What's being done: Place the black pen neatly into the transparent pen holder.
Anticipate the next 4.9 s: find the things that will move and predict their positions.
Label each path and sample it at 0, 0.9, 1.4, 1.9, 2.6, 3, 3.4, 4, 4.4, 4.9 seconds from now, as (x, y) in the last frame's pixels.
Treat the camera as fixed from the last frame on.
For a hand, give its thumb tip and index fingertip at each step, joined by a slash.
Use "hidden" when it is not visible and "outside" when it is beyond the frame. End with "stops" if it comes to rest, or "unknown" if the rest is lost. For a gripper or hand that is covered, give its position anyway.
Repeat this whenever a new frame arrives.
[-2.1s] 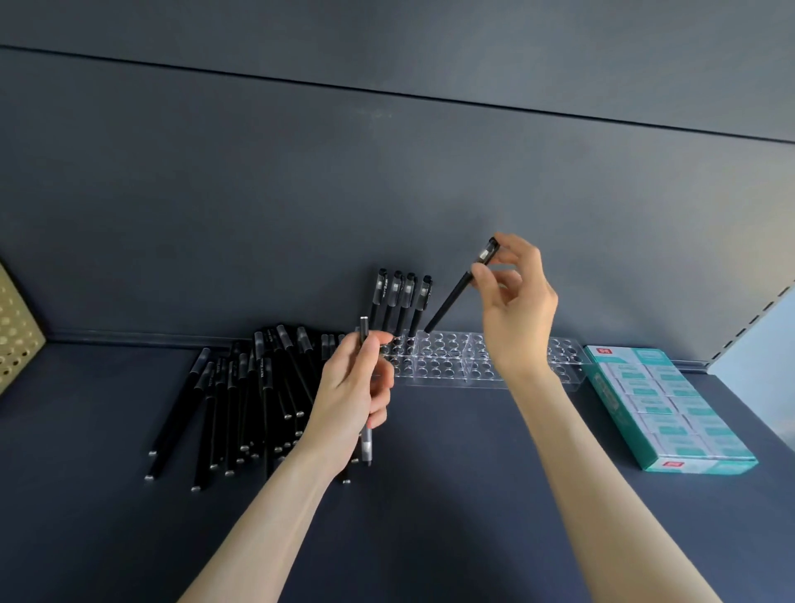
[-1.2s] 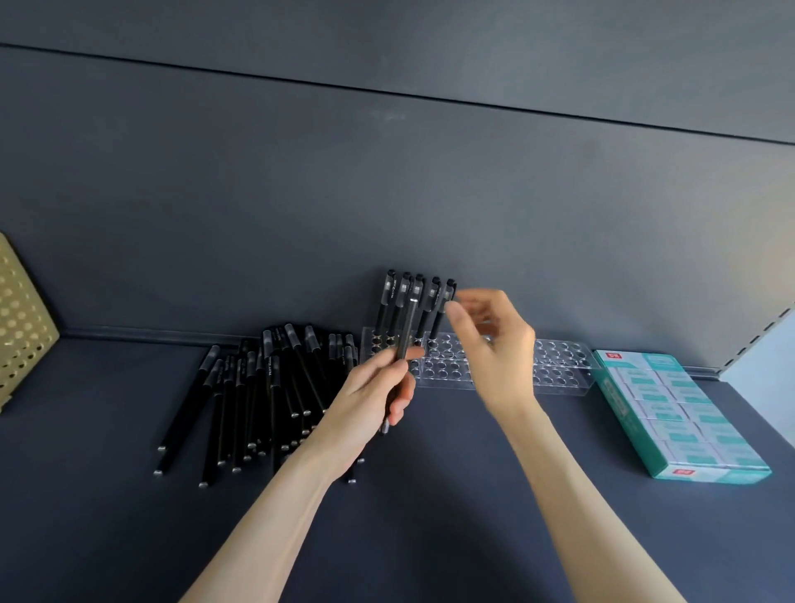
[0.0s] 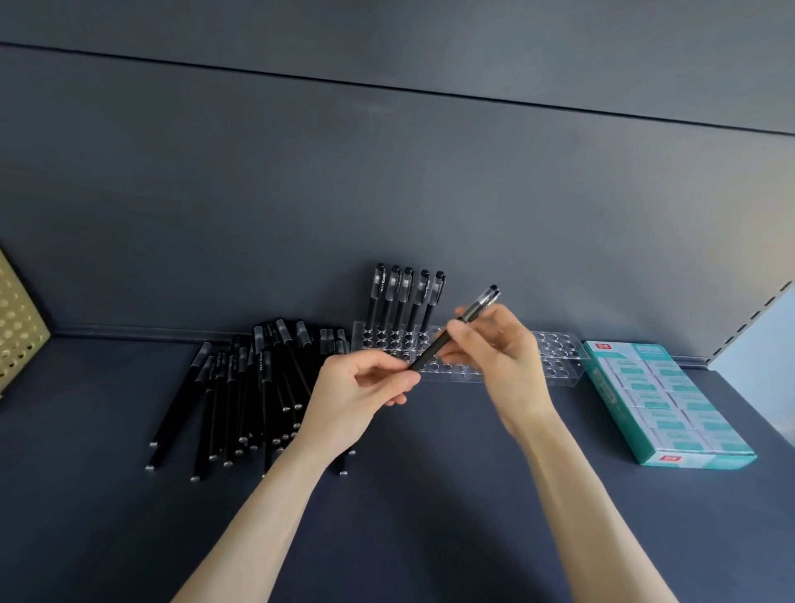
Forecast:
black capped pen: (452, 329) (451, 300) stops
black capped pen: hidden hidden hidden hidden hidden hidden (388, 368) (532, 377) (518, 309) (474, 292)
black capped pen: hidden hidden hidden hidden hidden hidden (317, 365) (480, 406) (434, 350) (423, 352)
black capped pen: hidden hidden hidden hidden hidden hidden (310, 408) (463, 449) (431, 386) (417, 372)
left hand: (413, 375)/(412, 372) (384, 340)/(358, 315) (385, 338)/(357, 312) (301, 374)/(253, 356) (283, 358)/(252, 362) (267, 346)/(249, 378) (312, 337)/(321, 356) (522, 414)/(502, 425) (445, 342)/(463, 335) (433, 355)/(446, 355)
right hand: (450, 326)/(454, 319) (455, 291)/(462, 258) (457, 300)/(459, 266) (344, 364)/(356, 364) (334, 368)/(344, 373) (329, 363)/(337, 377) (394, 346)/(387, 350) (548, 347)/(552, 322) (538, 287)/(556, 262) (488, 276)/(490, 246)

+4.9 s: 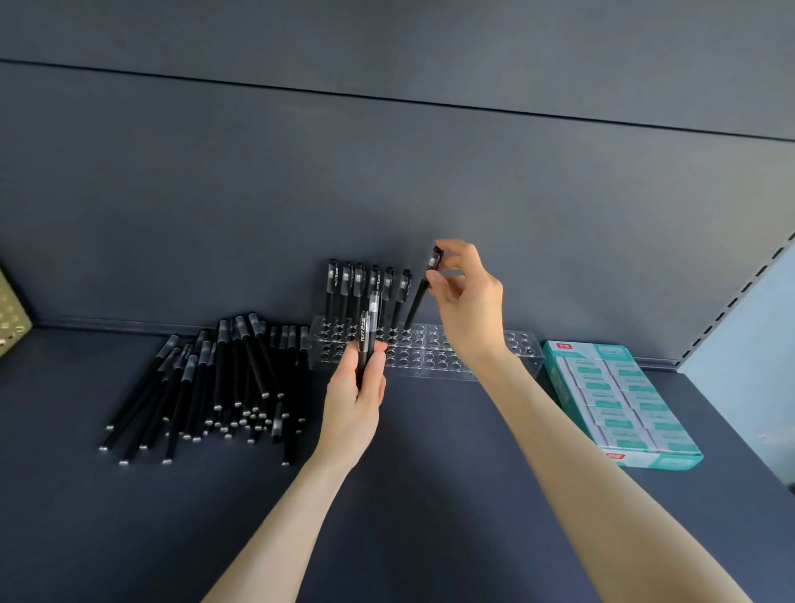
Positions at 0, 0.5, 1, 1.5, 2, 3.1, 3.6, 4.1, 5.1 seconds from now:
black capped pen: (422, 288) (413, 298) stops
black capped pen: (369, 346) (373, 346) (408, 361) (439, 328) (435, 293) (427, 303) stops
black capped pen: (360, 364) (364, 364) (390, 378) (377, 375) (380, 365) (436, 339) (454, 287) (441, 305) (442, 304)
left hand: (377, 348)/(390, 349) (380, 348)/(389, 357) (420, 366)/(429, 369) (399, 354)/(413, 368) (387, 347)/(406, 361) (408, 366)/(421, 358) (402, 368)/(406, 342) (402, 355)/(405, 345) (175, 377)/(138, 364)
right hand: (435, 273)/(436, 244) (420, 284)/(421, 265) (410, 323)/(420, 309) (455, 294)/(472, 270) (440, 271)/(448, 250) (444, 314)/(453, 290) (469, 261)/(476, 245) (447, 295)/(450, 275) (257, 362)/(268, 349)

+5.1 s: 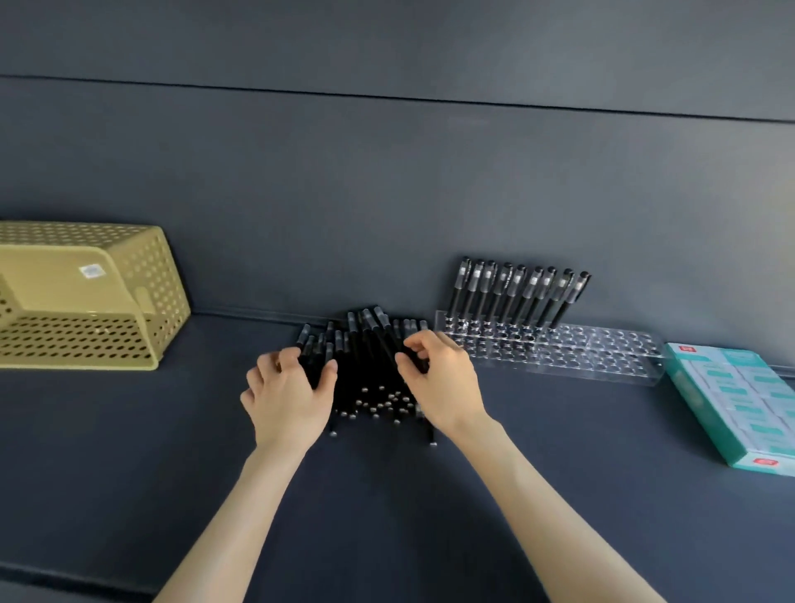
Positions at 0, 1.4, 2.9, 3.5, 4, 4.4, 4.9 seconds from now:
black capped pen: hidden (446, 346) (579, 301) stops
black capped pen: hidden (399, 331) (537, 366) (559, 369) (594, 350) (622, 284) (586, 306)
black capped pen: hidden (388, 336) (524, 368) (541, 371) (551, 379) (533, 373) (534, 365)
left hand: (329, 360)/(293, 347) (418, 310)/(411, 325) (556, 351)/(569, 358) (584, 359)/(592, 369) (593, 366)/(610, 377) (563, 354)/(578, 366) (565, 353)/(580, 363)
right hand: (400, 350)/(404, 339) (454, 352)/(438, 358) (596, 289)/(599, 257) (603, 311)/(612, 302) (625, 337)/(620, 299) (649, 265)/(666, 241) (605, 294)/(607, 271)

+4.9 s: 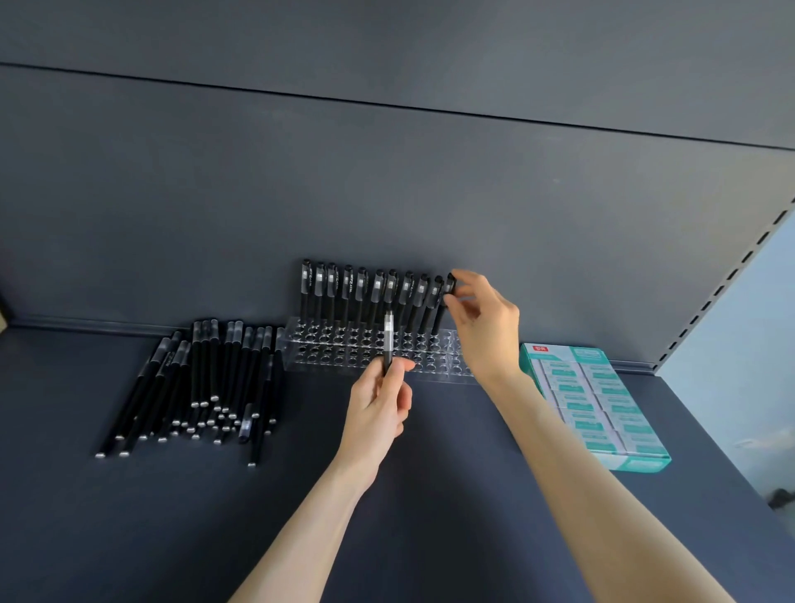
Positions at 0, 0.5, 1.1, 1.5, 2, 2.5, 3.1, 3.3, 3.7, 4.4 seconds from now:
black capped pen: (386, 370) (415, 373) (457, 345) (481, 290) (460, 305) stops
left hand: (401, 358)/(417, 368) (433, 369)/(427, 390) (422, 384)/(425, 373) (394, 356)/(390, 338) (396, 353)/(392, 341) (392, 359)/(391, 343) (251, 382)/(253, 378) (183, 380)/(181, 369) (166, 379)/(147, 352) (143, 346)/(133, 370)
right hand: (450, 296)/(451, 272) (426, 339)/(433, 326) (469, 328)/(481, 298) (499, 274)/(509, 248) (468, 294)/(469, 271) (468, 306)/(463, 280) (338, 348)/(333, 348) (263, 368)/(262, 365) (206, 366)/(245, 350) (223, 357)/(228, 364)

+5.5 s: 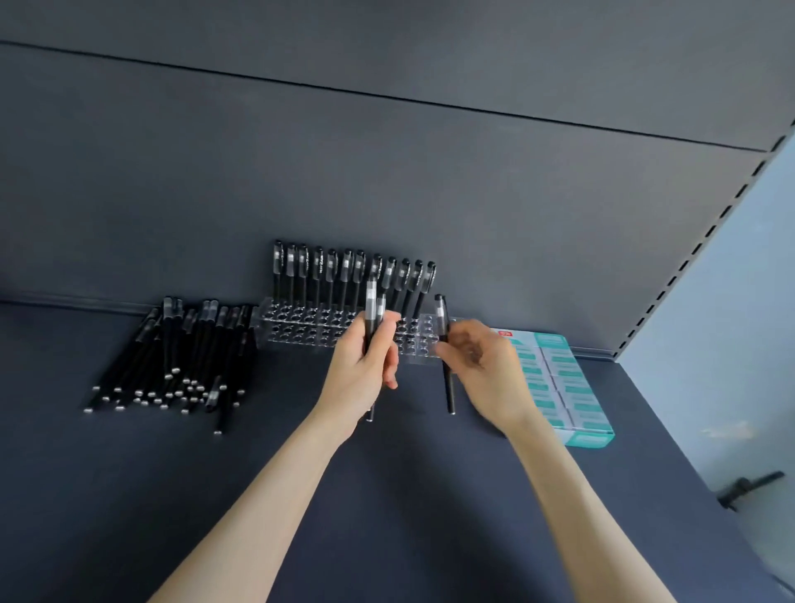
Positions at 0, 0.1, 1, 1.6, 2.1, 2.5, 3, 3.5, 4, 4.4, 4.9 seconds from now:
black capped pen: (446, 354) (453, 332) (434, 294) stops
black capped pen: (376, 357) (383, 342) (384, 345) (420, 344) (470, 289) (456, 286) (449, 294) stops
black capped pen: (369, 342) (374, 330) (373, 352) (394, 365) (383, 362) (381, 353) (402, 350) (457, 324) (475, 283) (463, 292) (462, 295)
left hand: (393, 315)/(399, 326) (394, 309)/(407, 304) (390, 334)/(395, 346) (425, 352)/(420, 365) (397, 335)/(412, 344) (393, 336)/(409, 344) (409, 347)/(420, 349) (406, 352)/(409, 334) (399, 355)/(402, 326) stops
right hand: (433, 341)/(440, 340) (444, 323)/(458, 313) (442, 282)/(443, 253) (430, 316)/(434, 302) (487, 272)/(505, 249) (466, 271)/(471, 247) (457, 289)/(465, 275) (477, 293)/(489, 276) (491, 257)/(497, 242) (474, 273)/(477, 255) (471, 286)/(475, 267)

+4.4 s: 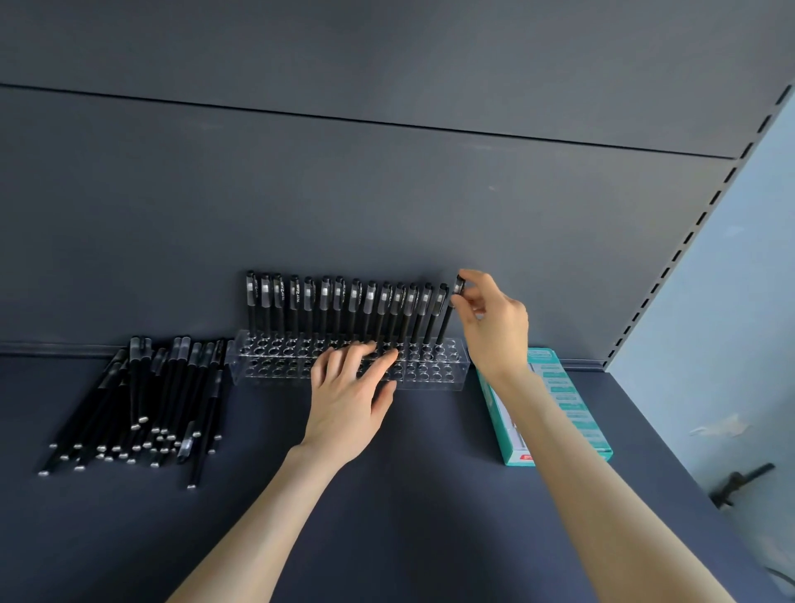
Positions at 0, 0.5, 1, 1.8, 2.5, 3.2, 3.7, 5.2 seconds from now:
black capped pen: hidden hidden hidden hidden hidden (157, 376) (263, 363) (480, 302)
small bunch of black pens: hidden hidden hidden hidden (93, 422) (78, 407) (169, 397) (392, 387)
left hand: (386, 384)/(387, 353) (392, 383)/(387, 351) (257, 390)/(260, 388) (110, 395)/(89, 373) (105, 385)/(98, 391) (83, 377)/(87, 386) (184, 357)/(186, 367) (403, 380)/(409, 395)
right hand: (457, 293)/(460, 274) (456, 307)/(458, 286) (338, 360)/(334, 357) (142, 392)/(185, 372) (158, 383)/(171, 390) (158, 380)/(165, 388) (262, 376)/(254, 363) (495, 276)/(494, 271)

